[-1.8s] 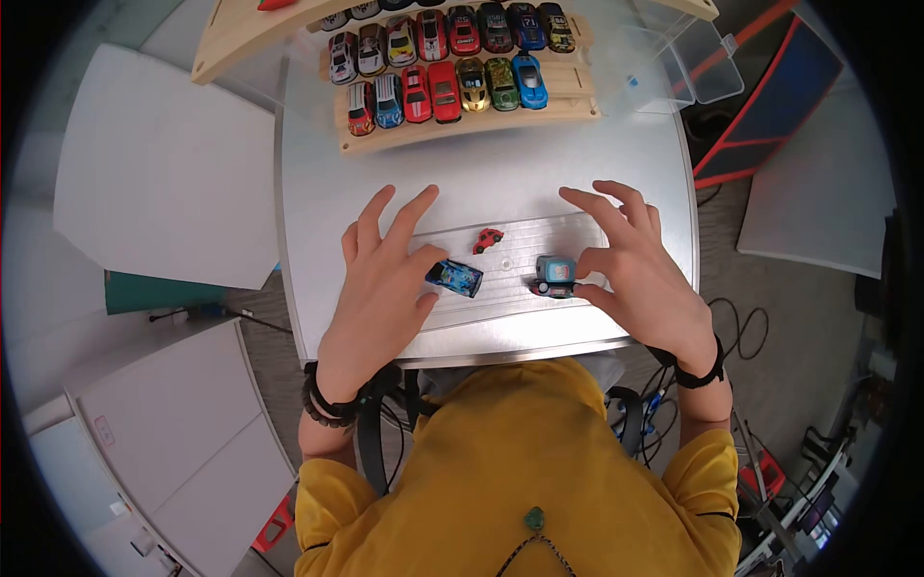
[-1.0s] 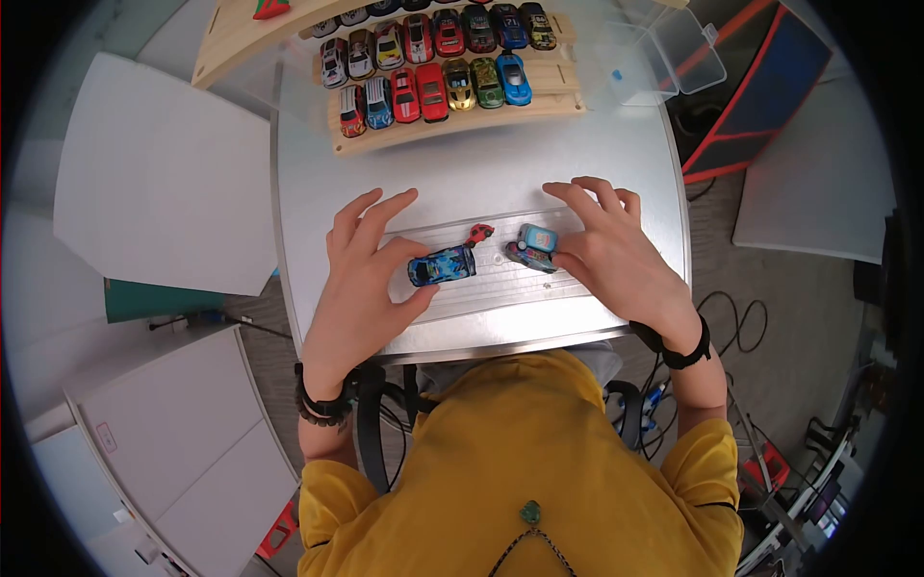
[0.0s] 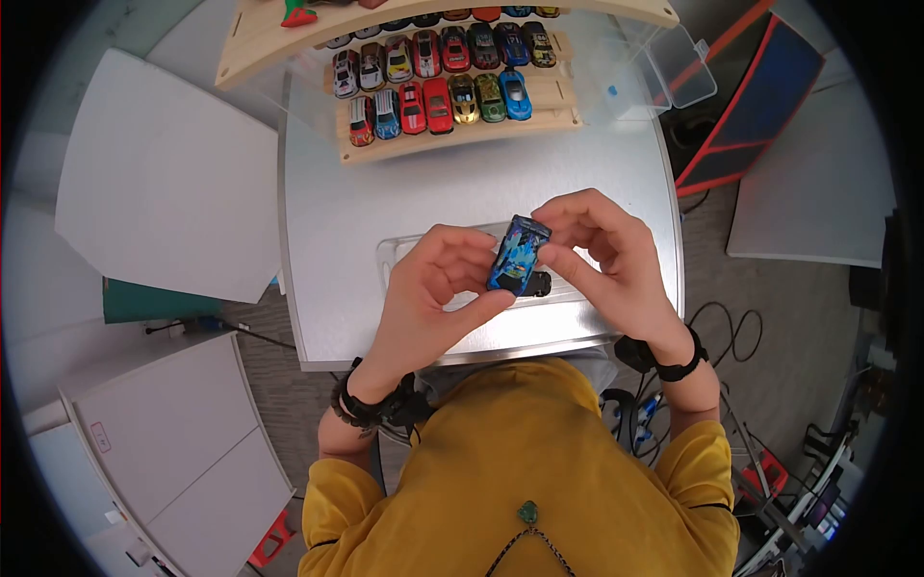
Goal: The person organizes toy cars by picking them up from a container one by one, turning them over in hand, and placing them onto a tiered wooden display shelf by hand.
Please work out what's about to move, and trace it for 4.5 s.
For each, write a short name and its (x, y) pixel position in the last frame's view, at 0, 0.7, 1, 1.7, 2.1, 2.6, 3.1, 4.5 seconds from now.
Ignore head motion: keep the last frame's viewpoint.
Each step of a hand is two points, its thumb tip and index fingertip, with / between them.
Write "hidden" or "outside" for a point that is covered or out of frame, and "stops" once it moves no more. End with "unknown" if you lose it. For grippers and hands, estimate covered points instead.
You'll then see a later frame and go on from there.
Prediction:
blue patterned toy race car: (517, 255) (527, 264) (520, 257) (506, 238) stops
left hand: (511, 299)/(495, 245) (518, 316)/(509, 236) (512, 301)/(500, 232) (505, 277)/(485, 208) (503, 275)/(486, 207) unknown
right hand: (543, 259)/(537, 217) (537, 303)/(532, 219) (531, 303)/(522, 212) (521, 279)/(513, 203) stops

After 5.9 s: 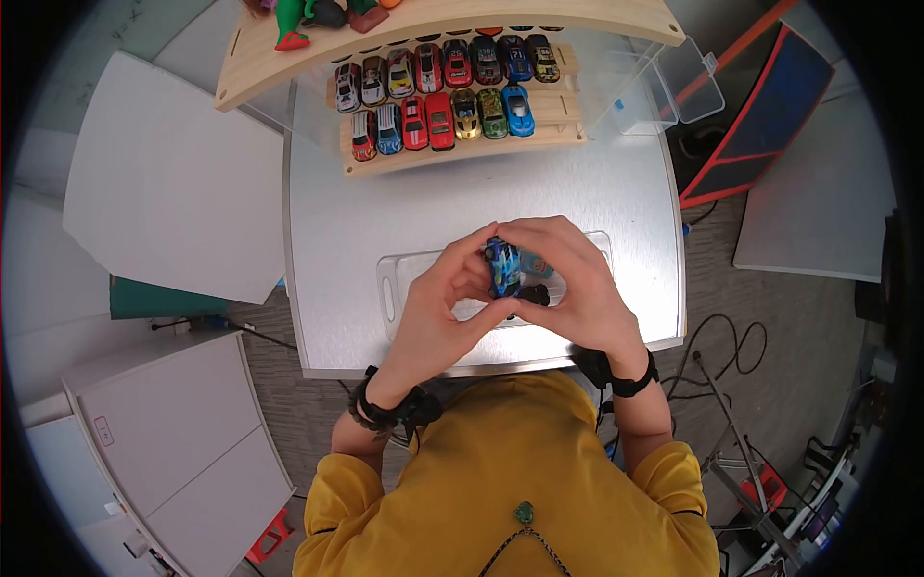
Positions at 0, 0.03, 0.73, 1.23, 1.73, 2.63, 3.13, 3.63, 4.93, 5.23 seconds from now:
blue patterned toy race car: (502, 268) (502, 268) (507, 271) (505, 271) (504, 271) (553, 239) (559, 121) (548, 113) stops
left hand: (512, 309)/(496, 225) (511, 307)/(496, 226) (507, 294)/(504, 266) (505, 297)/(492, 236) (504, 291)/(496, 254) (479, 282)/(478, 266) stops
right hand: (517, 301)/(505, 233) (517, 301)/(505, 234) (519, 303)/(503, 242) (518, 304)/(503, 239) (519, 304)/(503, 238) (557, 282)/(559, 199) (570, 155)/(567, 97) (559, 146)/(557, 93) (558, 147)/(565, 121) (564, 151)/(566, 123)

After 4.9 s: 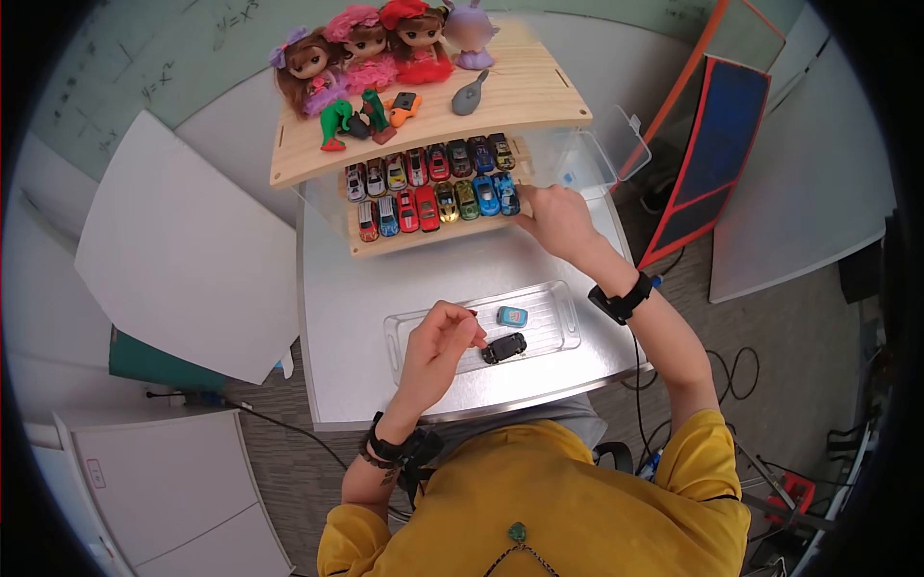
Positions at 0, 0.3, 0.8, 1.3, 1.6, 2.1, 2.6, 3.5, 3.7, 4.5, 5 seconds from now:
multicolored toy car with black underside: (504, 348) (504, 348) (504, 348) (504, 348) (504, 348) (504, 348) (504, 348) (502, 361) (501, 358) (476, 332) (470, 338)
right hand: (519, 220)/(522, 199) (524, 222)/(524, 200) (546, 220)/(539, 207) (539, 222)/(539, 211) (536, 217)/(540, 212) (537, 225)/(536, 207) (541, 233)/(538, 210) (519, 350)/(525, 343) (516, 351)/(522, 341) (473, 351)/(482, 342) (468, 356)/(484, 346)

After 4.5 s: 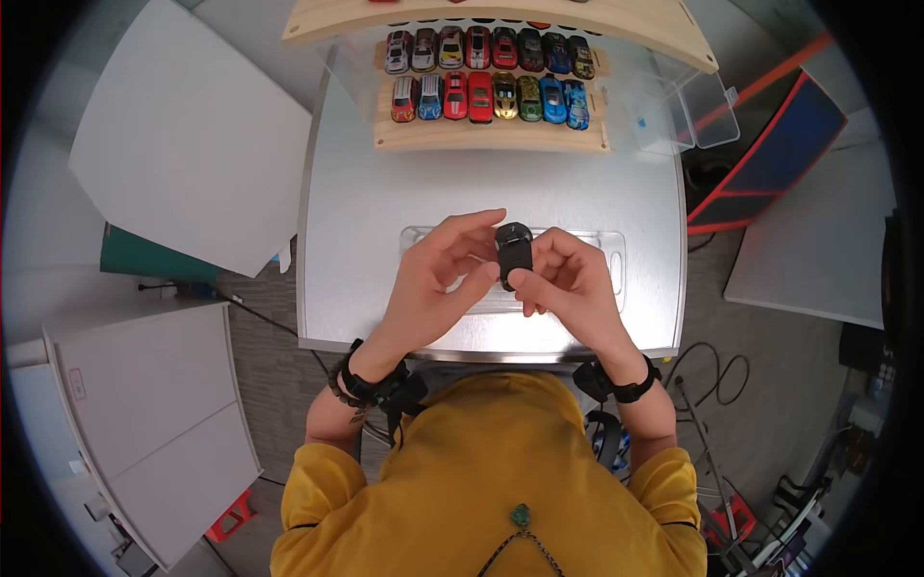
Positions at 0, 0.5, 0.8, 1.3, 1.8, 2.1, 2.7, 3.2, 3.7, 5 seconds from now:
left hand: (497, 269)/(506, 218) (495, 256)/(506, 225) (496, 262)/(503, 230) (499, 279)/(515, 249) (513, 301)/(511, 219) (513, 299)/(496, 205) (508, 287)/(492, 211) (507, 281)/(499, 236) (508, 278)/(503, 243) (516, 290)/(500, 234)
right hand: (513, 277)/(525, 268) (504, 282)/(525, 273) (504, 283)/(521, 270) (513, 286)/(514, 233) (521, 289)/(518, 234) (527, 293)/(520, 235) (523, 275)/(526, 224) (520, 279)/(518, 242) (520, 275)/(517, 231) (527, 271)/(524, 220)

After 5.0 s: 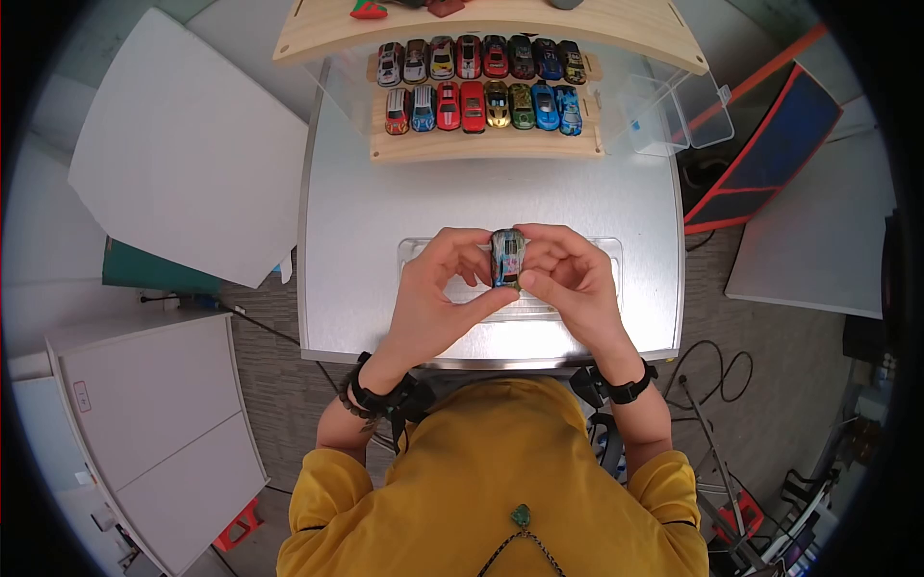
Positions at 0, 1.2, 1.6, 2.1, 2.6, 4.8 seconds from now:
multicolored toy car with black underside: (507, 258) (505, 258) (505, 256) (507, 254) (386, 180) (403, 149)
left hand: (513, 299)/(495, 244) (507, 288)/(494, 252) (506, 288)/(496, 260) (507, 289)/(496, 267) (383, 188)/(390, 186) (410, 163)/(384, 161)
right hand: (523, 279)/(518, 230) (521, 281)/(519, 249) (520, 278)/(533, 236) (523, 274)/(550, 237) (530, 259)/(537, 240) unknown

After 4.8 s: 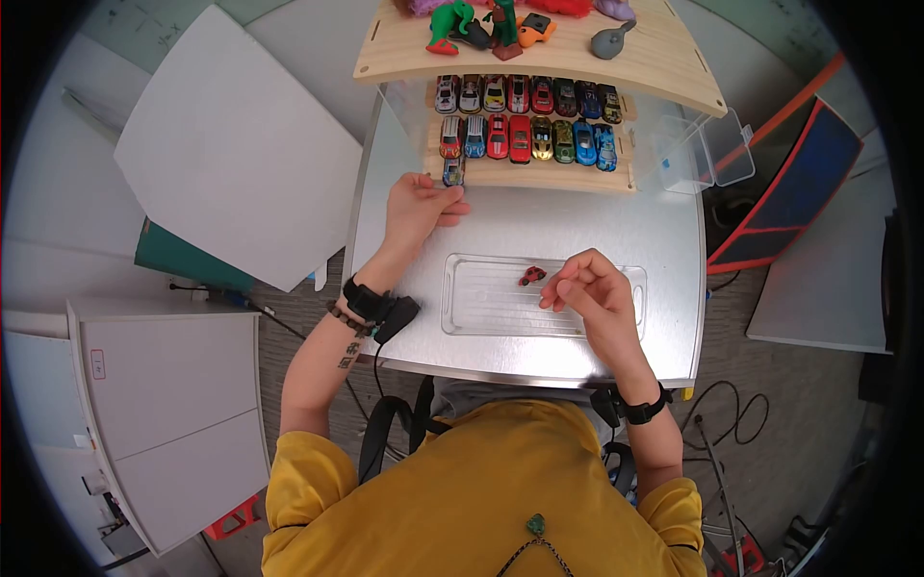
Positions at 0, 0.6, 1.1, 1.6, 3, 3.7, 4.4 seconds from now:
small light blue toy bus: hidden hidden (569, 281) (569, 281) (581, 287) (569, 289) (547, 275)
left hand: (459, 186)/(435, 182) (459, 190)/(433, 182) (479, 238)/(424, 276) (516, 266)/(488, 284) (517, 261)/(517, 249) (510, 257)/(522, 250) (539, 300)/(545, 255)

